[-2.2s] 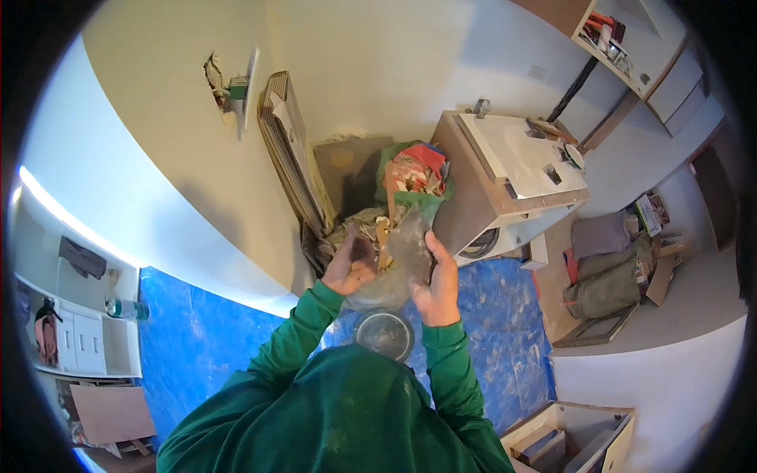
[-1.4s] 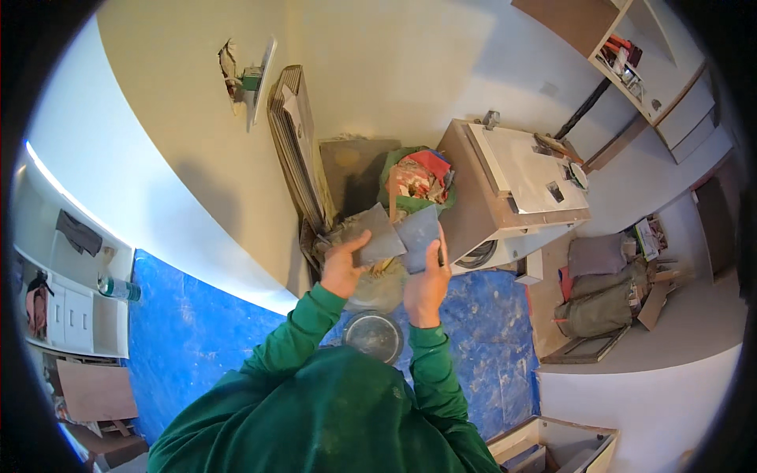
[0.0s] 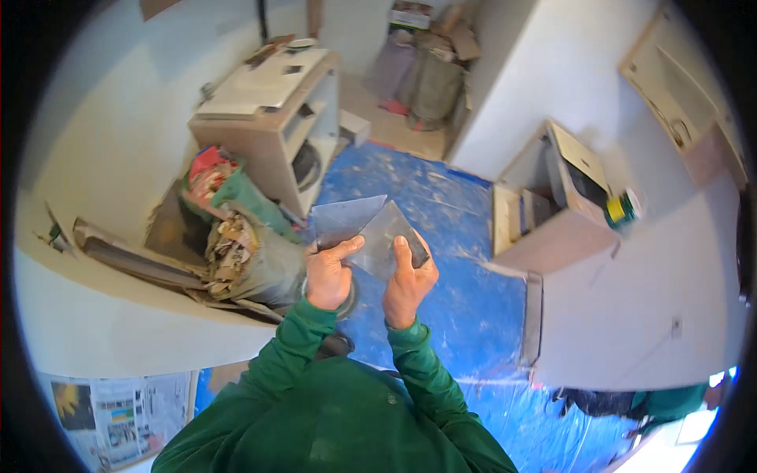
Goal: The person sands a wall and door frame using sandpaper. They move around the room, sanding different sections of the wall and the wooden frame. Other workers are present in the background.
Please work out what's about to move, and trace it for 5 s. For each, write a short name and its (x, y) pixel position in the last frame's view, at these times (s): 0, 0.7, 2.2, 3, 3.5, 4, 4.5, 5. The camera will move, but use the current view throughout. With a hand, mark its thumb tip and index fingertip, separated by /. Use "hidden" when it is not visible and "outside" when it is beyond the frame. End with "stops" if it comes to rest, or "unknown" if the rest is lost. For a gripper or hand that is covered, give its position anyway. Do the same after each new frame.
flat metal scraper blade: (344, 221) (497, 322) (434, 377) (464, 363) (480, 356) (484, 355) (469, 382) (510, 391)
flat metal scraper blade: (388, 241) (499, 355) (479, 395) (463, 384) (474, 382) (475, 404) (479, 411) (485, 418)
left hand: (357, 245)/(357, 232) (478, 326)/(489, 323) (461, 381)/(457, 369) (492, 341)/(476, 370) (468, 384)/(473, 380) (478, 364)/(484, 360) (462, 396)/(472, 392) (500, 397)/(509, 391)
right hand: (401, 239)/(405, 228) (516, 361)/(516, 349) (490, 398)/(498, 387) (483, 397)/(477, 380) (480, 400)/(481, 389) (485, 418)/(494, 410) (488, 417)/(489, 414) (495, 429)/(497, 421)

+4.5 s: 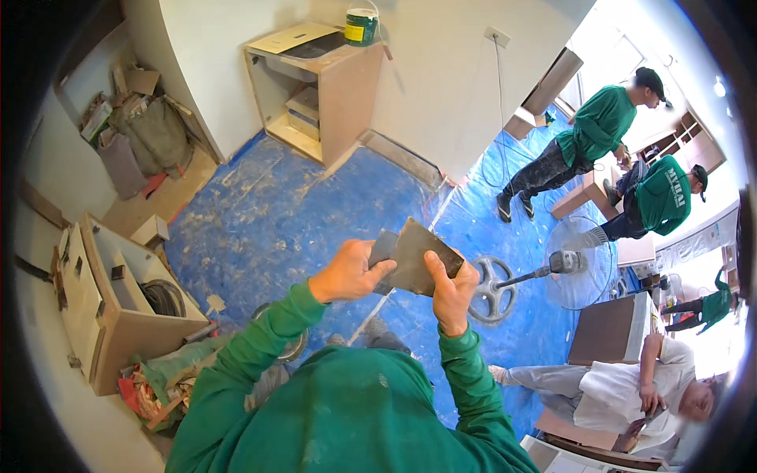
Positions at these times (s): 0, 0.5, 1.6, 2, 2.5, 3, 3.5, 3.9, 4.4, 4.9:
flat metal scraper blade: (383, 254) (422, 218) (536, 234) (530, 211) (524, 226) (546, 204) (525, 206) (542, 207) (524, 239) (563, 290)
flat metal scraper blade: (420, 258) (439, 252) (536, 269) (549, 256) (554, 236) (549, 226) (551, 209) (569, 228) (543, 254) (615, 270)
left hand: (394, 267)/(397, 256) (422, 230)/(423, 218) (530, 232)/(533, 212) (533, 205)/(533, 209) (531, 231)/(528, 231) (543, 208)/(551, 200) (533, 202)/(537, 206) (549, 201)/(546, 208) (532, 230)/(526, 234) (577, 284)/(569, 290)
right hand: (430, 253)/(430, 248) (455, 247)/(450, 242) (553, 263)/(544, 252) (561, 261)/(555, 250) (561, 236)/(558, 234) (557, 227)/(554, 227) (559, 211)/(559, 212) (578, 235)/(575, 232) (543, 270)/(546, 261) (655, 285)/(657, 285)

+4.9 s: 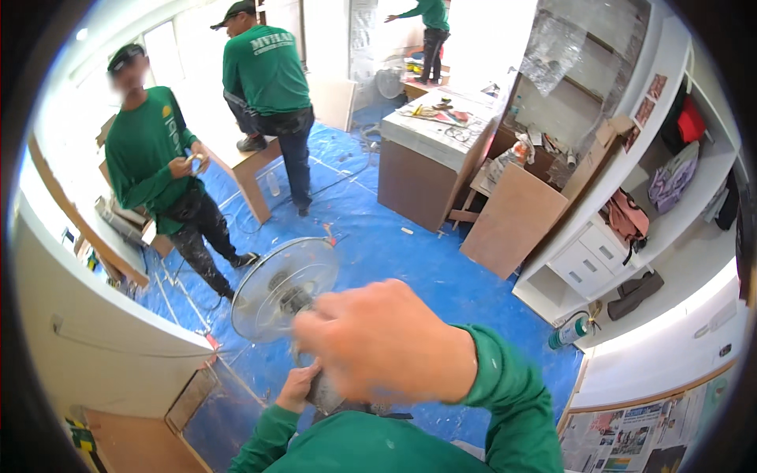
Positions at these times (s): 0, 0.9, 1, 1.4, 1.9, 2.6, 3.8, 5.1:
flat metal scraper blade: (324, 391) (358, 236) (361, 222) (374, 175) (371, 155) (298, 134) (296, 139) (300, 142)
flat metal scraper blade: (295, 342) (411, 70) (417, 57) (432, 113) (392, 146) (333, 140) (303, 132) (302, 141)
left hand: (319, 362)/(327, 368) (374, 210)/(376, 220) (378, 205)/(377, 216) (359, 160)/(369, 166) (355, 144)/(361, 147) (293, 133)/(292, 136) (287, 142)/(288, 142) (285, 143)/(289, 146)
right hand: (324, 363)/(329, 345) (407, 88)/(400, 84) (407, 67)/(405, 63) (431, 113)/(428, 113) (395, 143)/(391, 147) (337, 139)/(335, 143) (302, 130)/(299, 135) (300, 139)/(297, 144)

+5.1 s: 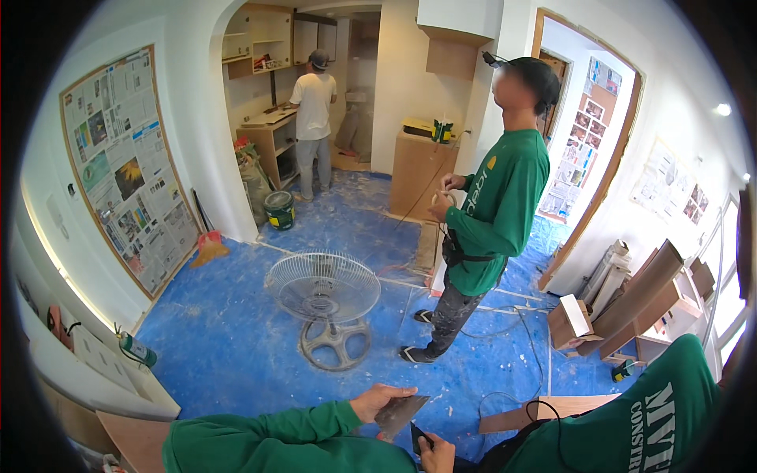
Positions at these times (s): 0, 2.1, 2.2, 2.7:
flat metal scraper blade: (400, 413) (431, 378) (432, 374) (444, 322)
flat metal scraper blade: (420, 440) (418, 447) (420, 439) (451, 375)
left hand: (413, 388)/(416, 401) (449, 352)/(446, 373) (446, 350)/(442, 369) (453, 301)/(453, 313)
right hand: (422, 438)/(426, 434) (419, 449)/(420, 443) (422, 443)/(423, 438) (453, 376)/(453, 376)

